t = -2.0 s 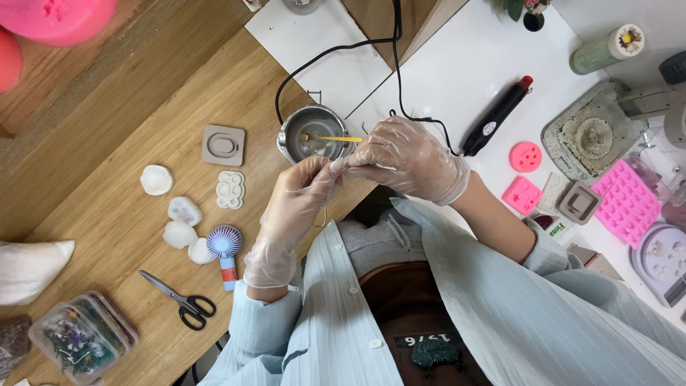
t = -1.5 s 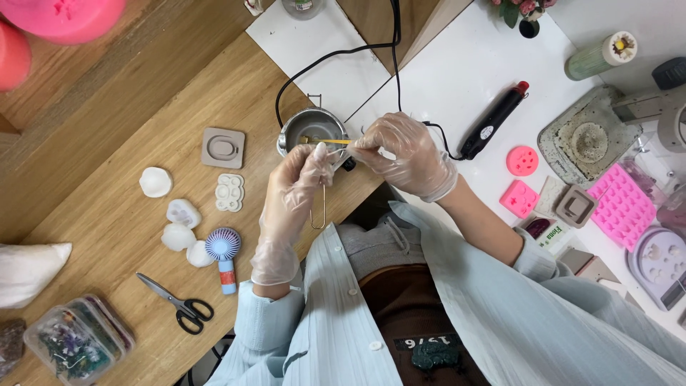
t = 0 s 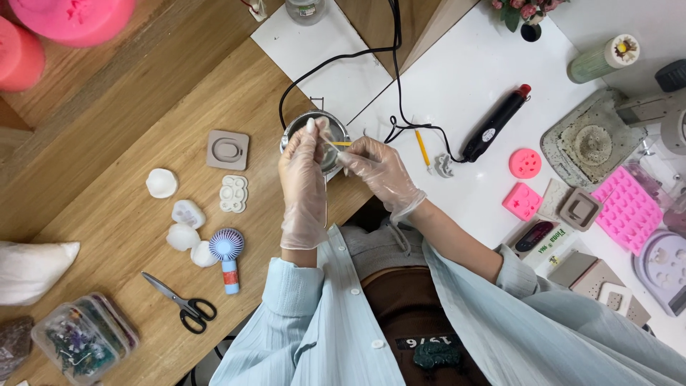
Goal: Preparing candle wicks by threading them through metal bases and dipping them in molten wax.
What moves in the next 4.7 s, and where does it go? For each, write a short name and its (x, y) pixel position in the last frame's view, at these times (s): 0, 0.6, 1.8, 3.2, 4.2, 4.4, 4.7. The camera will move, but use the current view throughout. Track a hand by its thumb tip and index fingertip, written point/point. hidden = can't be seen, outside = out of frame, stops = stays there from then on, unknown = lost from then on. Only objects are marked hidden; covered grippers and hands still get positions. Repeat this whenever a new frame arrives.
short white candle wick: (330, 145) (343, 144) (343, 142) (366, 166) hidden hidden hidden
left hand: (310, 126)/(321, 125) (341, 135)/(353, 135) (329, 130)/(336, 128) (359, 154)/(371, 153) (397, 194)/(398, 178) (396, 194)/(397, 179) (394, 189)/(394, 175)
right hand: (343, 158)/(346, 162) (352, 153)/(348, 154) (353, 154)/(356, 163) (383, 172)/(366, 173) (400, 193)/(352, 161) (405, 196)/(357, 168) (405, 193)/(355, 169)

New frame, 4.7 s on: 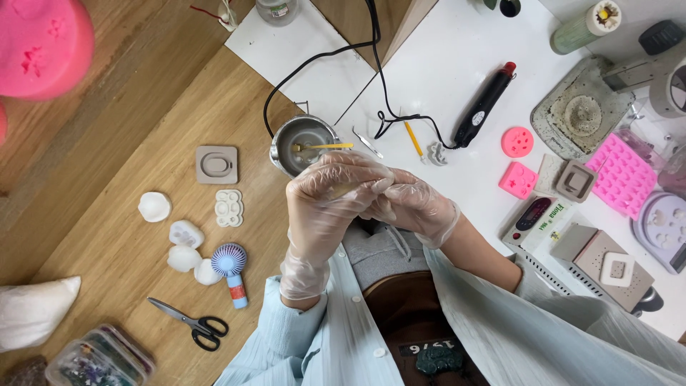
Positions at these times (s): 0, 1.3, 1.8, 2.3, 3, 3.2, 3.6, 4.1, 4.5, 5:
short white candle wick: hidden (432, 274) (472, 373) outside outside outside outside outside outside outside
left hand: (383, 191)/(382, 176) (437, 266)/(442, 254) (481, 381)/(480, 373) outside outside outside outside outside outside outside
right hand: (396, 193)/(344, 170) (433, 276)/(448, 274) (465, 372)/(468, 375) outside outside outside outside outside outside outside

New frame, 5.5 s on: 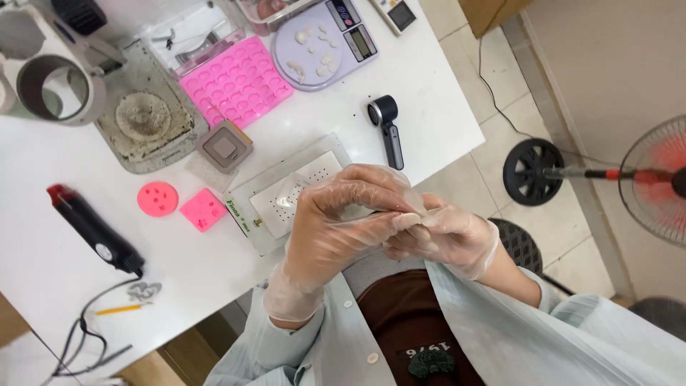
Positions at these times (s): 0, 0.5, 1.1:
short white candle wick: (420, 219) (418, 156) (393, 159)
left hand: (405, 221)/(404, 206) (413, 153)/(414, 148) (385, 157)/(382, 157)
right hand: (431, 219)/(412, 224) (426, 162)/(407, 166) (405, 163)/(397, 164)

